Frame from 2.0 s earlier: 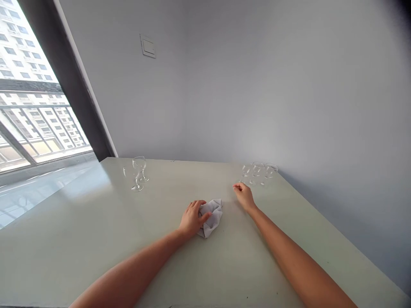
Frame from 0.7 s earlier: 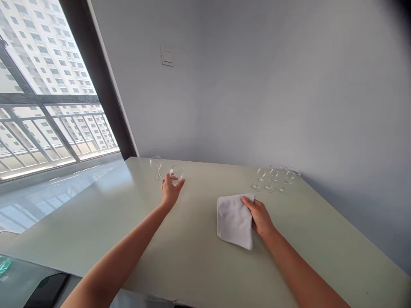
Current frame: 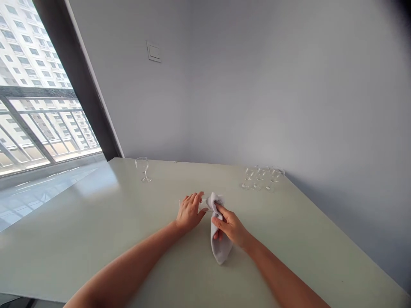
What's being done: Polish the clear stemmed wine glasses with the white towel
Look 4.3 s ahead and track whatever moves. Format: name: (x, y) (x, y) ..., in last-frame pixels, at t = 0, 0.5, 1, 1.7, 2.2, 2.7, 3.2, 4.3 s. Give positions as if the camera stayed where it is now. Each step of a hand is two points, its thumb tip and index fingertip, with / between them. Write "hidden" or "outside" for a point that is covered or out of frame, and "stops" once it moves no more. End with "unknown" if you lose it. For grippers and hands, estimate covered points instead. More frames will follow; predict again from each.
white towel: (220, 233) (217, 226) (219, 223) (226, 200) (219, 201) (220, 203) (217, 209) (210, 211)
clear stemmed wine glass: (203, 204) (209, 210) (212, 208) (211, 203) (213, 199) (216, 205) (221, 200) (200, 198)
left hand: (206, 209)/(205, 195) (210, 218)/(209, 202) (212, 214)/(209, 205) (206, 208)/(202, 212) (208, 215)/(207, 205) (212, 211)/(211, 195) (209, 212)/(214, 194) (202, 195)/(204, 198)
right hand: (214, 219)/(208, 205) (217, 210)/(213, 211) (219, 210)/(216, 212) (230, 203)/(225, 197) (217, 212)/(210, 203) (229, 198)/(221, 200) (216, 208)/(210, 206) (216, 218)/(205, 214)

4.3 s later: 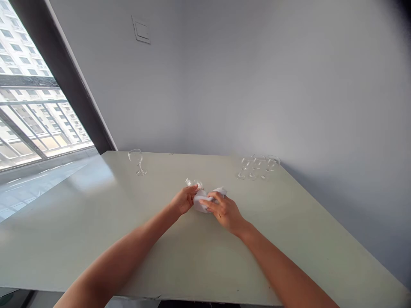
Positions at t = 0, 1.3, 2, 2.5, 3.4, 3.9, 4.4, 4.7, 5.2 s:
white towel: (205, 201) (202, 239) (202, 239) (199, 236) (211, 205) (200, 218) (208, 225) (213, 229) (206, 222)
clear stemmed wine glass: (195, 188) (208, 177) (232, 167) stops
clear stemmed wine glass: (137, 162) (137, 162) (137, 162) (137, 162) (171, 168) (194, 196) (200, 202) (197, 211) (199, 203)
left hand: (197, 185)/(200, 189) (205, 194)/(195, 179) (198, 190)/(196, 184) (166, 176)/(157, 173) (174, 175)/(167, 165) (194, 201)/(195, 186) (197, 208)/(198, 197) (197, 208)/(197, 217) (196, 207)/(194, 206)
right hand: (211, 208)/(200, 204) (214, 186)/(213, 187) (230, 174)/(230, 175) (197, 220)/(203, 219) (223, 194)/(223, 196) (200, 211)/(196, 197) (208, 202)/(205, 206) (210, 222)/(211, 224) (206, 207)/(204, 209)

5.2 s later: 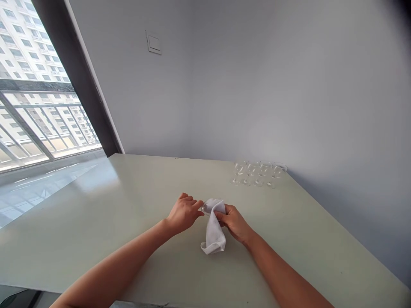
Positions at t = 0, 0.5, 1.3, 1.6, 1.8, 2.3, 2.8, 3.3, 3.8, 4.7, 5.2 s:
white towel: (215, 228) (209, 220) (226, 195) (214, 201) (226, 215) (207, 230) (217, 231) (207, 231) (207, 237) (207, 249) (207, 249)
clear stemmed wine glass: (207, 208) (208, 211) (206, 197) (209, 203) (217, 212) (217, 201) (200, 196) (194, 199) (187, 191) (217, 183) (226, 172)
left hand: (203, 211)/(201, 210) (204, 211)/(206, 205) (199, 201)/(197, 209) (206, 217)/(202, 221) (210, 218)/(212, 212) (205, 209)/(212, 205) (202, 197)/(204, 194) (198, 194)/(204, 203) (191, 191)/(182, 185) (206, 207)/(198, 189) (204, 208)/(204, 199)
right hand: (215, 212)/(212, 214) (218, 205)/(215, 213) (228, 203)/(221, 191) (212, 215)/(206, 204) (227, 197)/(220, 206) (211, 209)/(202, 207) (212, 210)/(207, 216) (205, 218)/(205, 210) unknown

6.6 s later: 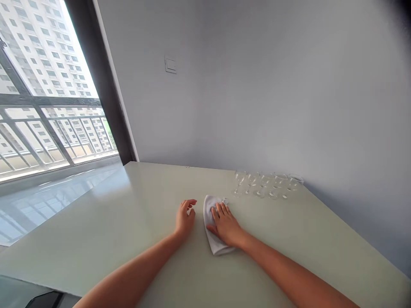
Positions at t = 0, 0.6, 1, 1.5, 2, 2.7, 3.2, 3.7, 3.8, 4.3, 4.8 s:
white towel: (215, 226) (168, 197) (166, 230) (296, 232) (233, 240) (218, 258) (218, 259) (218, 259) (217, 259) (219, 266) (219, 260)
clear stemmed wine glass: (249, 183) (249, 183) (249, 183) (249, 183) (249, 183) (249, 183) (249, 183) (249, 183) (249, 183) (249, 182) (212, 183)
clear stemmed wine glass: (239, 182) (239, 182) (239, 182) (239, 182) (239, 182) (234, 181) (172, 174) (154, 174) (151, 173) stops
left hand: (190, 211)/(196, 204) (211, 256)/(216, 263) (216, 285)/(220, 292) (216, 264)/(230, 266) (218, 203)/(220, 199) (236, 186)/(234, 184) (177, 178)/(175, 177) unknown
right hand: (208, 225)/(212, 209) (160, 199)/(165, 189) (168, 251)/(163, 233) (287, 226)/(287, 217) (227, 239)/(226, 235) (213, 259)/(215, 255) (214, 258)/(210, 251) (213, 259)/(210, 252) (213, 259)/(211, 252) (215, 262)/(215, 255) (214, 260)/(211, 252)

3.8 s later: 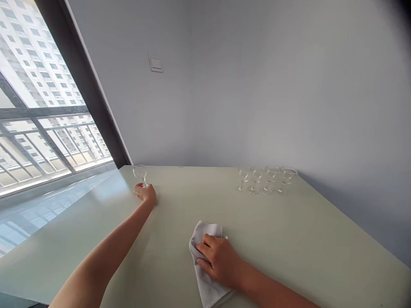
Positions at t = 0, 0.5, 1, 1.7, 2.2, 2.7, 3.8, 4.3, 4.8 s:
clear stemmed wine glass: (243, 179) (242, 178) (204, 182) (138, 186) stops
clear stemmed wine glass: (256, 180) (256, 180) (256, 180) (256, 180) (256, 180) (241, 181) (135, 192) (124, 191) (123, 194)
left hand: (154, 185)/(148, 181) (246, 188)/(240, 179) (208, 188)/(207, 187) (145, 190)/(144, 189) (136, 199)/(135, 195) (186, 206)/(188, 204) (142, 197)/(142, 197) (133, 196)/(131, 195) (115, 200)/(103, 197)

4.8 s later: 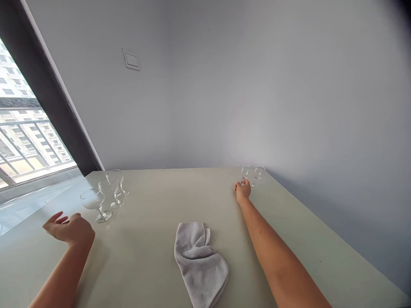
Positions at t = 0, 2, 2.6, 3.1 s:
clear stemmed wine glass: (245, 176) (72, 224) stops
clear stemmed wine glass: (258, 175) (249, 178) (156, 223) (66, 243)
left hand: (83, 214)/(65, 212) (65, 238)/(41, 235) (174, 225)/(178, 220) (91, 238)/(96, 248)
right hand: (238, 182)/(242, 178) (244, 187)/(244, 185) (170, 232)/(164, 207) (188, 265)/(180, 244)

